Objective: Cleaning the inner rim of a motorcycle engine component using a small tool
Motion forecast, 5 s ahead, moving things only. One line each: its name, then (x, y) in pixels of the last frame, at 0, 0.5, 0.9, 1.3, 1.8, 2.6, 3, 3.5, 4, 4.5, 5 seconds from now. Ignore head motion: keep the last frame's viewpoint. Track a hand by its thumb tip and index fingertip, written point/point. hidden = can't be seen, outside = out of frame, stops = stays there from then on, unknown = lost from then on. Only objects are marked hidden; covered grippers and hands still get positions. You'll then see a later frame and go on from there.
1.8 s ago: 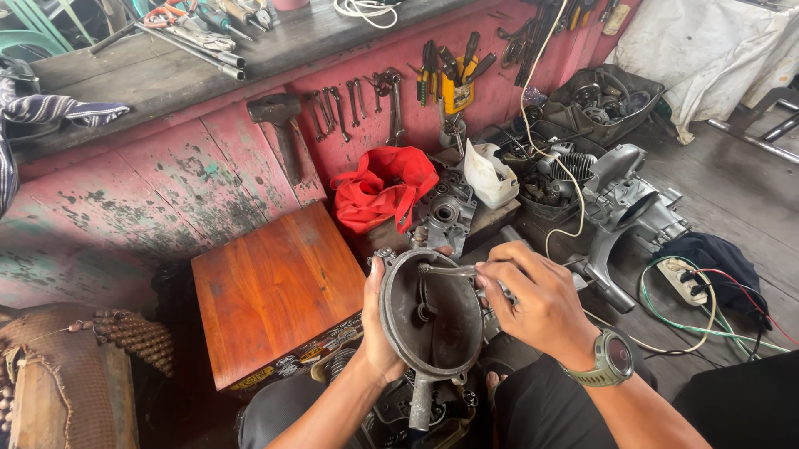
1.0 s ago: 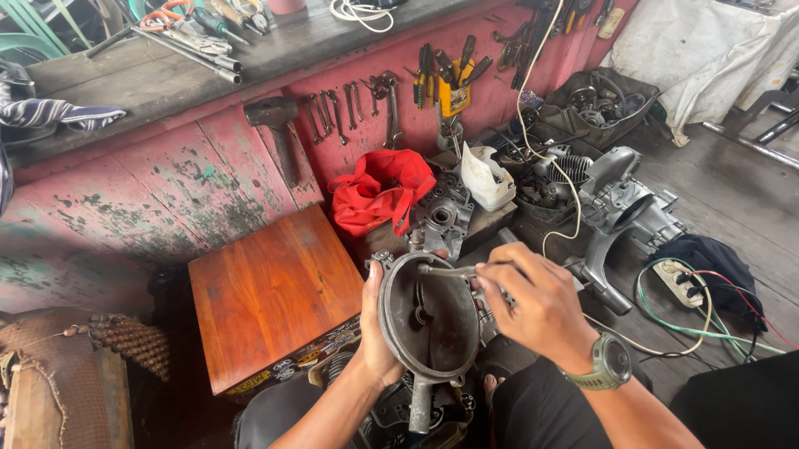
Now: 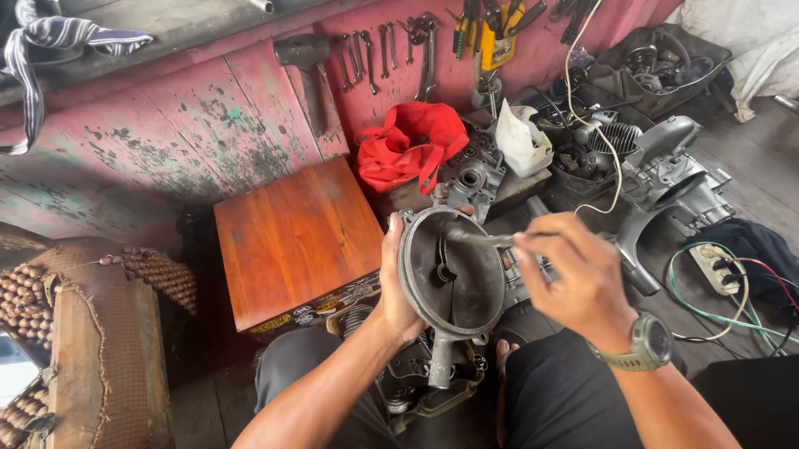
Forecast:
round gray metal engine cover: (452, 273) (456, 272) (455, 273) (457, 277) (453, 276) (455, 282) (455, 282) (455, 284) (463, 288) (460, 279) (459, 274)
small toothbrush with blue handle: (503, 242) (508, 226) (505, 230) (502, 235) (510, 233) (498, 243) (504, 239) (525, 229) (534, 230) (527, 226) (534, 217)
left hand: (392, 216)/(465, 205) (401, 216)/(479, 204) (399, 216)/(474, 207) (401, 219)/(477, 209) (400, 220)/(481, 204) (408, 237)/(481, 213) (409, 240)/(480, 213) (405, 247)/(474, 218) (420, 235)/(479, 227) (419, 238)/(480, 216) (405, 239)/(477, 204)
right hand: (518, 246)/(518, 248) (527, 230)/(526, 235) (518, 234)/(519, 246) (519, 236)/(522, 250) (530, 233)/(530, 242) (514, 240)/(517, 249) (522, 237)/(522, 247) (540, 228)/(542, 231) (531, 230)/(525, 217) (532, 229)/(519, 211) (539, 222)/(529, 206)

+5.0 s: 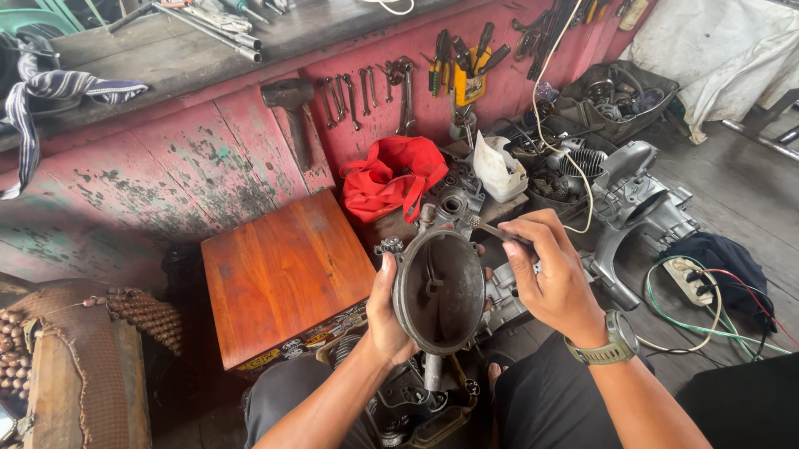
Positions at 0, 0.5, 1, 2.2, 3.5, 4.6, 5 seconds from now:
round gray metal engine cover: (441, 292) (441, 291) (441, 292) (431, 290) (430, 312) stops
small toothbrush with blue handle: (507, 236) (507, 230) (506, 234) (505, 230) (482, 230) (451, 255) (455, 249)
left hand: (389, 261)/(454, 226) (391, 269)/(451, 228) (404, 272)/(446, 230) (398, 275)/(435, 226) (396, 316)/(432, 242) (414, 313)/(431, 236) (422, 322)/(426, 235)
right hand: (511, 240)/(501, 227) (518, 238)/(507, 223) (514, 239)/(502, 225) (509, 236)/(505, 223) (484, 235)/(480, 224) (451, 260)/(447, 259) (457, 252)/(457, 252)

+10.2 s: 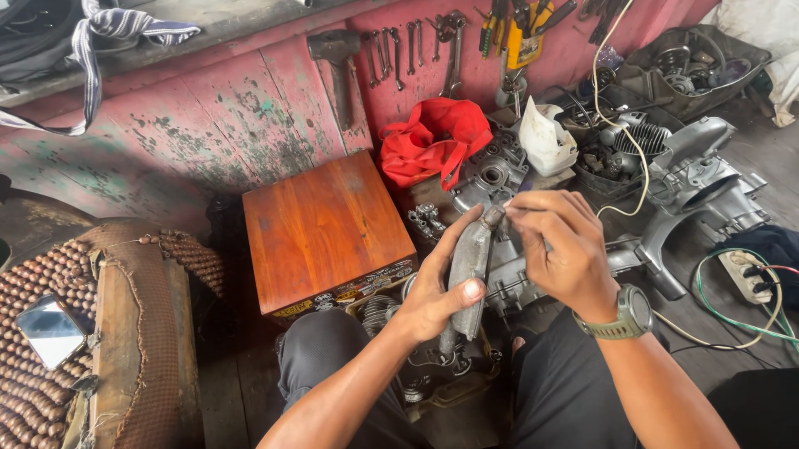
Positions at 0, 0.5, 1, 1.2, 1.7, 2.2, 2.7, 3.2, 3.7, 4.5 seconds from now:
round gray metal engine cover: (471, 272) (469, 271) (468, 269) (468, 257) (469, 251) (463, 244) stops
small toothbrush with blue handle: (506, 217) (513, 201) (515, 206) (519, 226) (502, 233) (503, 233) (498, 240) (501, 235) (513, 224) (502, 236)
left hand: (478, 287)/(477, 201) (475, 291)/(477, 201) (481, 295)/(474, 202) (503, 304)/(461, 193) (508, 299)/(452, 195) (507, 295)/(444, 184) (505, 291)/(440, 184) (506, 292)/(442, 186) (502, 291)/(437, 186) (502, 286)/(435, 187)
right hand: (519, 210)/(510, 220) (514, 220)/(505, 230) (513, 227)/(501, 238) (532, 218)/(524, 223) (511, 232)/(509, 234) (512, 235)/(515, 240) (509, 243)/(509, 247) (510, 237)/(517, 244) (521, 228)/(526, 231) (510, 244)/(518, 242)

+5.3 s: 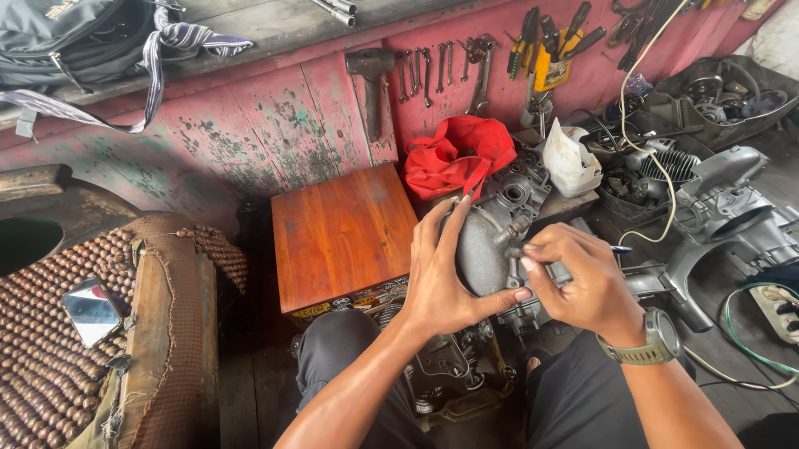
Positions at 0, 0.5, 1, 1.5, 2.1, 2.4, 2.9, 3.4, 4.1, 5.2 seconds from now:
small toothbrush with blue handle: (537, 252) (540, 255) (547, 247) (543, 247) (526, 262) (526, 268) (533, 256) (527, 281) (539, 268) (543, 251)
right hand: (525, 254)/(533, 261) (526, 256)/(533, 265) (539, 250)/(546, 256) (540, 247)/(542, 254) (529, 263)/(535, 269) (533, 266)/(538, 272) (536, 260)/(541, 266) (532, 280)/(541, 285) (531, 272)/(543, 281) (537, 251)/(540, 256)

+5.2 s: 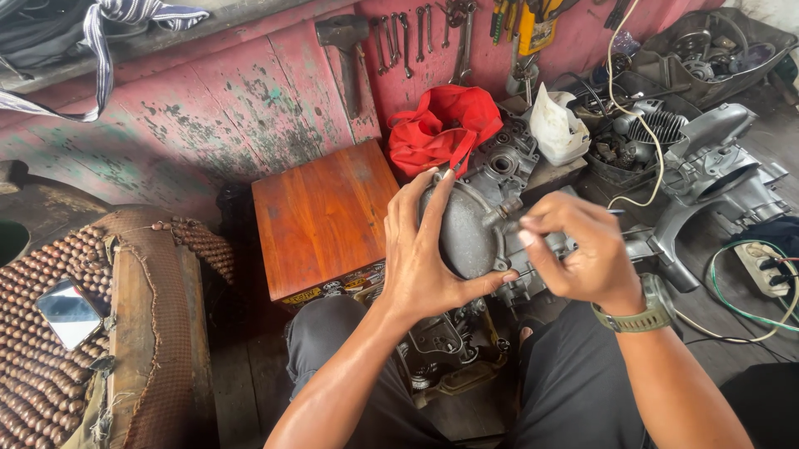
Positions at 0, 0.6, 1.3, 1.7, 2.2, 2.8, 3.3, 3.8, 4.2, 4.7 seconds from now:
small toothbrush with blue handle: (531, 224) (518, 233) (523, 236) (524, 235) (551, 213) (556, 197) (532, 221) (558, 200) (547, 212) (540, 203)
left hand: (510, 283)/(452, 174) (511, 282)/(455, 173) (508, 279)/(453, 176) (509, 277)/(455, 176) (505, 274)/(450, 174) (513, 272)/(453, 179) (513, 271)/(450, 179) (514, 271)/(446, 180) (511, 267)/(446, 180) (510, 265)/(444, 182)
right hand: (525, 225)/(529, 230) (510, 235)/(517, 244) (517, 238)/(519, 245) (516, 239)/(519, 242) (552, 216)/(555, 215) (557, 205)/(564, 202) (534, 232)/(543, 226) (561, 211)/(569, 204) (551, 219)/(557, 218) (543, 213)/(553, 209)

